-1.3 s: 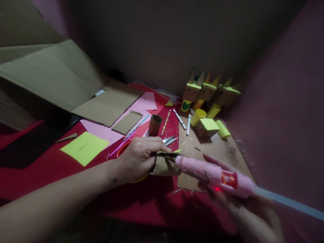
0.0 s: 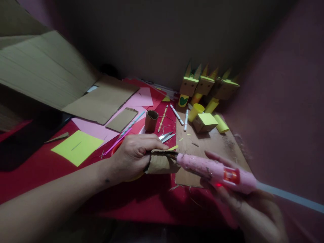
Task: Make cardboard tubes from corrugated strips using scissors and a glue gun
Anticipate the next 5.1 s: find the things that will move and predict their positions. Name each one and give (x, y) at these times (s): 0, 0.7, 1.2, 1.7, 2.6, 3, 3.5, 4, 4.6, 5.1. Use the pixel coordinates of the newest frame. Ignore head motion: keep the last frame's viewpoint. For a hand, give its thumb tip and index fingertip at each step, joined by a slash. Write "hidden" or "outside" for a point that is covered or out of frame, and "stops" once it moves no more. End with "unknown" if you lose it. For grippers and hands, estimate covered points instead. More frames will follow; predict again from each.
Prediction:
pink hot glue gun: (223, 173) (231, 176) (234, 178) (235, 177) (233, 161) (233, 157) (234, 160) (242, 167) stops
rolled corrugated cardboard tube: (162, 163) (163, 162) (163, 161) (163, 161) (163, 159) (163, 160) (161, 159) (165, 174) (169, 180) (170, 187)
left hand: (164, 152)/(172, 154) (165, 153)/(172, 153) (164, 152)/(170, 152) (165, 155)/(170, 152) (164, 154)/(170, 149) (164, 152)/(171, 153) (161, 152)/(168, 152) (165, 166)/(175, 164) (166, 169)/(178, 170) (168, 174)/(181, 176)
right hand: (217, 182)/(209, 157) (225, 180)/(217, 157) (228, 184)/(219, 159) (228, 182)/(222, 159) unknown

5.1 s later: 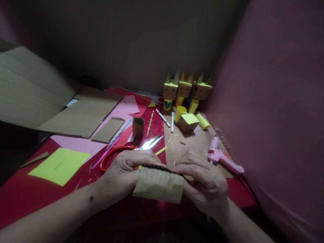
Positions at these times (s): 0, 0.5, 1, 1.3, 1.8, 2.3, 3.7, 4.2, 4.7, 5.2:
rolled corrugated cardboard tube: (159, 184) (160, 190) (163, 192) (164, 192) (169, 186) (165, 187) (165, 183) (163, 176) (164, 176) (160, 181)
left hand: (157, 173)/(168, 172) (159, 177)/(167, 182) (162, 178)/(168, 184) (159, 174)/(166, 168) (154, 169)/(162, 174) (157, 170)/(163, 175) (153, 166)/(162, 171) (149, 161)/(159, 165) (153, 163)/(162, 155) (158, 170)/(166, 168)
right hand: (178, 175)/(170, 175) (167, 183)/(160, 161) (162, 187)/(158, 169) (164, 187)/(159, 168) (168, 177)/(165, 162) (169, 178)/(163, 164) (167, 178)/(160, 168) (171, 169)/(163, 154) (177, 169)/(166, 163) (172, 173)/(161, 167)

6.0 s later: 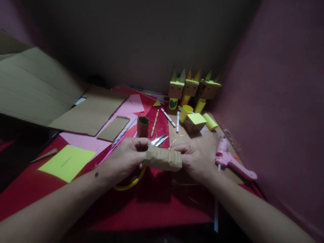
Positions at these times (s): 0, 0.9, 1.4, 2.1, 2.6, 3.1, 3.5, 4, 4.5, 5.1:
rolled corrugated cardboard tube: (163, 159) (164, 165) (165, 162) (161, 163) (162, 166) (163, 169) (163, 167) (164, 167) (165, 165) (167, 169)
left hand: (157, 159)/(154, 158) (154, 162)/(154, 162) (157, 160)/(159, 159) (150, 158)/(158, 160) (154, 159)/(160, 162) (154, 161)/(163, 162) (157, 162)/(164, 159) (156, 159)/(164, 157) (156, 160)/(162, 158) (154, 160)/(162, 160)
right hand: (164, 160)/(163, 163) (164, 165)/(159, 160) (165, 161)/(162, 162) (175, 156)/(162, 158) (177, 160)/(160, 154) (174, 164)/(162, 155) (173, 164)/(163, 161) (174, 160)/(165, 156) (172, 161)/(165, 155) (168, 163)/(165, 160)

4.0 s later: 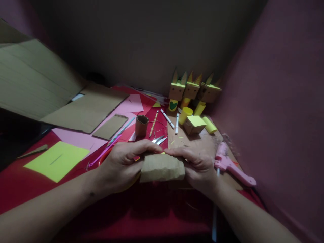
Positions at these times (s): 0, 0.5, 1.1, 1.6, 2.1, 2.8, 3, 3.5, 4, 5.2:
left hand: (154, 160)/(163, 158) (154, 161)/(161, 159) (152, 161)/(160, 161) (154, 158)/(160, 159) (153, 163)/(163, 159) (154, 160)/(163, 159) (148, 157)/(159, 156) (150, 158)/(159, 159) (150, 154)/(158, 154) (154, 154)/(157, 154)
right hand: (173, 161)/(163, 156) (171, 163)/(164, 156) (167, 165)/(164, 161) (172, 164)/(160, 152) (177, 163)/(160, 153) (174, 162)/(159, 156) (172, 160)/(159, 154) (173, 160)/(160, 155) (173, 160)/(160, 152) (174, 157)/(164, 145)

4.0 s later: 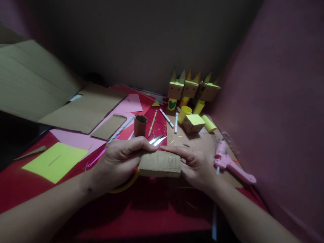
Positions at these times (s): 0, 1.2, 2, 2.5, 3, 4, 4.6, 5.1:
rolled corrugated cardboard tube: (160, 164) (160, 163) (160, 161) (162, 160) (164, 166) (157, 152) (164, 144) (163, 140)
left hand: (148, 153)/(156, 154) (153, 154)/(155, 154) (153, 157)/(156, 157) (159, 156)/(158, 158) (162, 165)/(161, 161) (146, 149)/(153, 150) (151, 143)/(152, 136) (157, 147)/(150, 156)
right hand: (172, 159)/(158, 151) (173, 156)/(162, 144) (165, 159)/(158, 159) (166, 158)/(162, 163) (163, 162)/(162, 163) (168, 146)/(168, 151) (172, 142)/(173, 146) (168, 147)/(164, 144)

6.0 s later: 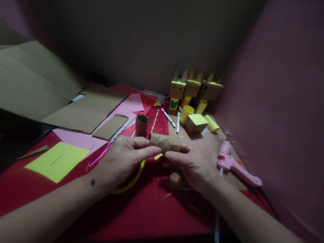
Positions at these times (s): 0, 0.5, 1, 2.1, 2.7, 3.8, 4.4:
rolled corrugated cardboard tube: (166, 143) (166, 147) (170, 146) (163, 153) (164, 160) (170, 160) (178, 158)
left hand: (162, 149)/(160, 155) (169, 154)/(171, 152) (151, 142)/(157, 136) (148, 149)/(163, 144) (156, 154)/(165, 153) (161, 152)/(157, 162) (164, 160)/(165, 165)
right hand: (164, 154)/(162, 148) (165, 158)/(163, 138) (172, 151)/(170, 147) (182, 143)/(176, 149) (171, 157)/(163, 147) (172, 161)/(162, 142) (178, 162)/(176, 140)

